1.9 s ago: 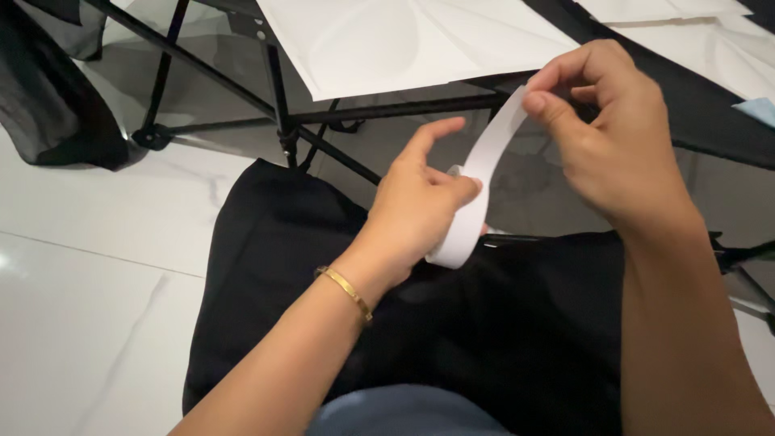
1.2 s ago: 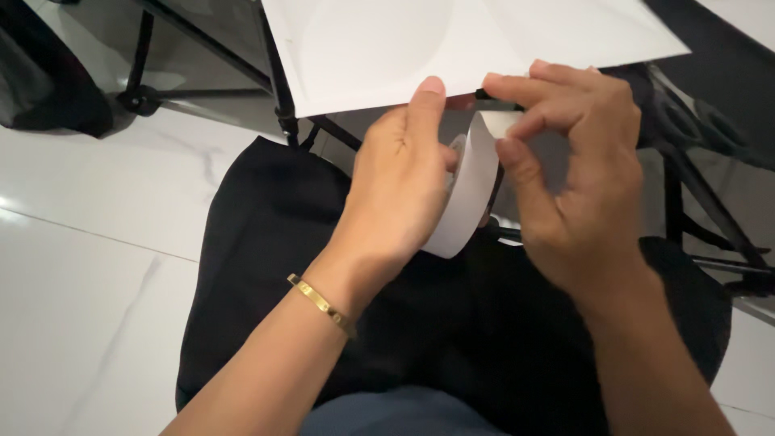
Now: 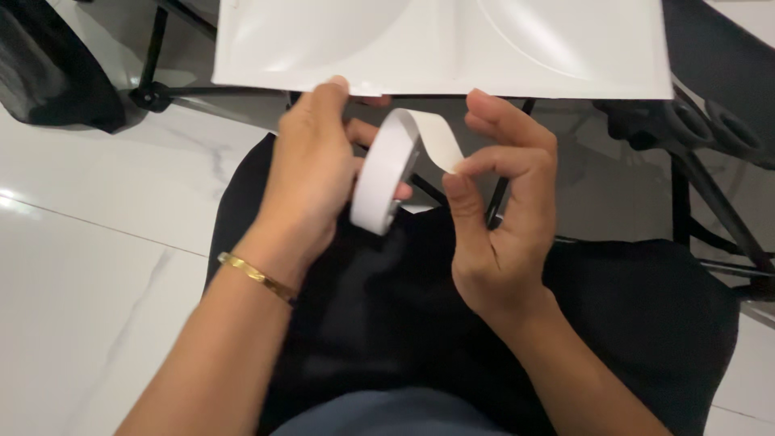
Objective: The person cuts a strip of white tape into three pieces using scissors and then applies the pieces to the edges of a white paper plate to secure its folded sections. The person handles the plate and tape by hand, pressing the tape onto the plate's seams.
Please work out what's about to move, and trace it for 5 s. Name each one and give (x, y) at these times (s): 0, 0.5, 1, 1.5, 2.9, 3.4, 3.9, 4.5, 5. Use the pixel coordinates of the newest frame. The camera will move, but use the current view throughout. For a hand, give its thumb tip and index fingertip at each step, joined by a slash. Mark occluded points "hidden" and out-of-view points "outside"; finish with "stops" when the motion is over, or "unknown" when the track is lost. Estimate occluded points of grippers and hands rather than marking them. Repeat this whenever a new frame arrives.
white square paper plate: (442, 36) (424, 33) (393, 19) (399, 8) outside outside (356, 0) outside outside
roll of white tape: (385, 178) (353, 178) (468, 211) (428, 188) (453, 219) (448, 218) (444, 217) (446, 207) (419, 175)
left hand: (330, 83)/(381, 104) (301, 45)/(354, 85) (488, 53)/(499, 129) (413, 49)/(454, 92) (484, 128)/(453, 135) (483, 124)/(451, 136) (479, 127)/(450, 136) (483, 116)/(453, 116) (448, 97)/(425, 97)
right hand: (443, 169)/(461, 166) (448, 143)/(466, 138) (584, 92)/(594, 103) (535, 62)/(537, 69) (474, 57)/(482, 62) (464, 61)/(485, 65) (460, 76)/(485, 40) (486, 76)/(480, 68) (471, 52)/(481, 38)

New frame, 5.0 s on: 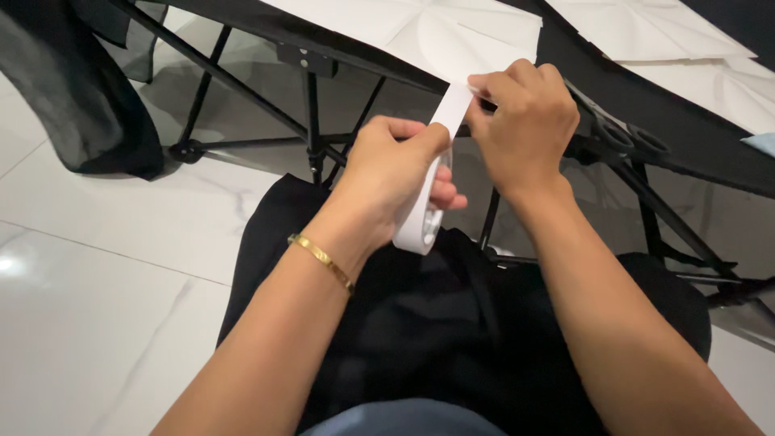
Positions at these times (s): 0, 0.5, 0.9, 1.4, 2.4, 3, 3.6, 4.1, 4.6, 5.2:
white square paper plate: (424, 22) (420, 25) (420, 34) (420, 34) (420, 34) (420, 34) (420, 34) (420, 34) (437, 38) (447, 41)
roll of white tape: (421, 203) (422, 239) (411, 233) (406, 229) (409, 226) (392, 243) (606, 110) (592, 112) (608, 109) (636, 105)
black-handled scissors: (608, 124) (608, 124) (589, 119) (558, 133) (490, 208) (495, 221) (694, 83) (612, 73) (572, 79) (552, 225)
strip of white tape: hidden hidden hidden hidden hidden (448, 129) (448, 129) (442, 137) (480, 136) (493, 128)
left hand: (447, 136)/(426, 135) (440, 190)/(429, 186) (426, 182)/(419, 174) (419, 170)/(416, 175) (431, 179)/(423, 186) (399, 192)/(400, 198) (435, 119)/(412, 119) (409, 149)/(403, 174) (459, 166)/(457, 186) (486, 147)/(480, 167)
right hand: (467, 96)/(476, 84) (477, 108)/(486, 63) (598, 139)/(637, 118) (562, 186)/(558, 147) (482, 237)/(481, 222) (492, 247)/(473, 238) (649, 104)/(659, 103) (583, 99)/(624, 63) (553, 96)/(579, 55) (526, 225)/(508, 239)

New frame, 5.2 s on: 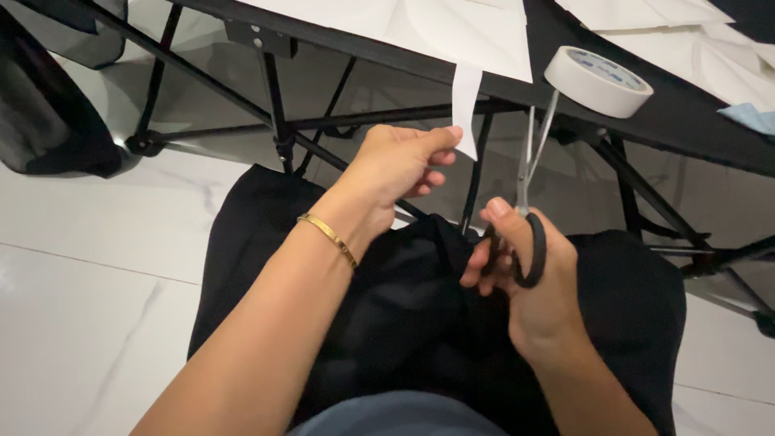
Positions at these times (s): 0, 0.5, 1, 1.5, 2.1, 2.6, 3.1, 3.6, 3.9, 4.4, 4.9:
white square paper plate: (412, 21) (412, 21) (409, 31) (382, 28) (410, 44) stops
black-handled scissors: (523, 203) (571, 212) (553, 74) (546, 48) (530, 202) (502, 212) stops
strip of white tape: (465, 111) (480, 124) (471, 134) (478, 123) (474, 113) (474, 108) (480, 114) (480, 109) (481, 113) stops
left hand: (458, 130)/(453, 151) (461, 146)/(462, 166) (457, 158)/(460, 177) (463, 176)/(460, 192) (468, 143)/(462, 159) (472, 147)/(469, 167) (482, 161)/(477, 182) (481, 156)/(483, 174) stops
right hand: (500, 205)/(484, 221) (546, 215)/(526, 228) (512, 82)/(538, 69) (516, 62)/(544, 56) (529, 204)/(493, 229) (504, 218)/(471, 246) (486, 218)/(468, 247) (506, 214)/(472, 248) (497, 208)/(475, 240) (494, 207)/(476, 241) (490, 211)/(478, 244)

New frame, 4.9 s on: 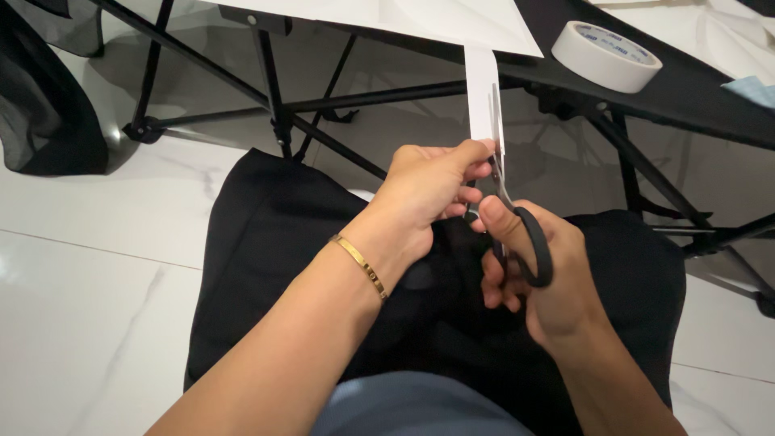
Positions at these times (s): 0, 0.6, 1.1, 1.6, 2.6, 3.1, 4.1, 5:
white square paper plate: (400, 15) (400, 15) (400, 15) (400, 15) (400, 15) (401, 15) (380, 20) (380, 20)
black-handled scissors: (504, 199) (505, 211) (503, 222) (500, 223) (548, 253) (554, 59) (577, 160) (510, 185)
strip of white tape: (483, 101) (488, 109) (491, 116) (492, 119) (506, 125) (500, 116) (488, 123) (486, 123)
left hand: (489, 146)/(488, 167) (489, 153)/(490, 175) (492, 165)/(490, 185) (491, 167)/(491, 185) (504, 145)/(504, 164) (489, 144)/(493, 159) (485, 154)/(491, 171) (486, 164)/(493, 180)
right hand: (494, 200)/(481, 234) (489, 218)/(482, 248) (488, 228)/(478, 259) (481, 232)/(476, 261) (556, 243)/(502, 260) (545, 92)/(567, 55) (631, 149)/(543, 205) (537, 153)/(493, 205)

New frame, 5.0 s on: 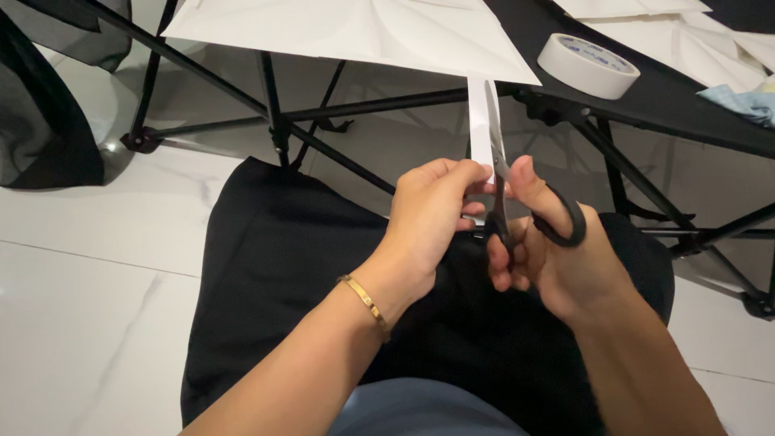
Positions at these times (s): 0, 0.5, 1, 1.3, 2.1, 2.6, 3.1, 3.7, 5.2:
white square paper plate: (363, 24) (363, 24) (363, 24) (363, 24) (363, 24) (363, 24) (363, 24) (356, 24) (338, 13)
black-handled scissors: (506, 188) (505, 178) (507, 188) (509, 192) (513, 191) (522, 179) (609, 234) (523, 58) (510, 42)
strip of white tape: (482, 126) (486, 128) (489, 133) (490, 135) (492, 135) (488, 139) (487, 141) (471, 129) (457, 118)
left hand: (483, 167)/(489, 182) (484, 172)/(488, 187) (490, 177)/(493, 190) (489, 179)/(494, 191) (490, 177)/(492, 189) (476, 167)/(484, 177) (454, 166)/(466, 174) (438, 150)/(457, 172) (417, 200)/(413, 206)
right hand: (533, 156)/(490, 207) (525, 148)/(488, 200) (525, 159)/(485, 208) (522, 162)/(486, 209) (501, 182)/(489, 202) (589, 147)/(478, 198) (616, 237)/(554, 232) (497, 84)/(526, 35) (483, 69)/(514, 33)

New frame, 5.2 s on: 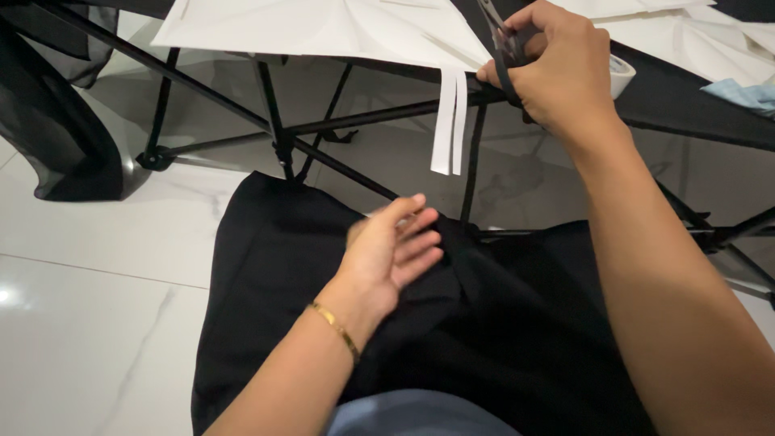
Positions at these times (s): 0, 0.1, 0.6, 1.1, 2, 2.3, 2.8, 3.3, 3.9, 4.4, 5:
black-handled scissors: (504, 44) (507, 44) (507, 47) (524, 45) (483, 198) (479, 194) (478, 197) (476, 204) (472, 214) (470, 213) (465, 203)
strip of white tape: (449, 121) (449, 121) (455, 122) (459, 116) (461, 108) (459, 108) (457, 108) (457, 108) (456, 116) (463, 110) (454, 115)
left hand: (418, 202)/(415, 208) (417, 183)/(420, 184) (443, 158)/(438, 174) (448, 152)/(449, 166) (462, 145)/(462, 164) (461, 145)/(461, 165) (459, 146)/(461, 164) (456, 147)/(458, 164) (455, 155)/(455, 170) (458, 151)/(461, 164) (454, 138)/(452, 162)
right hand: (478, 71)/(507, 34) (480, 67)/(507, 32) (481, 74)/(508, 37) (485, 61)/(517, 22) (486, 202)/(464, 238) (480, 195)/(462, 234) (471, 203)/(460, 235) (461, 214)/(460, 238) (450, 223)/(453, 243) (447, 225)/(446, 236) (478, 201)/(434, 234)

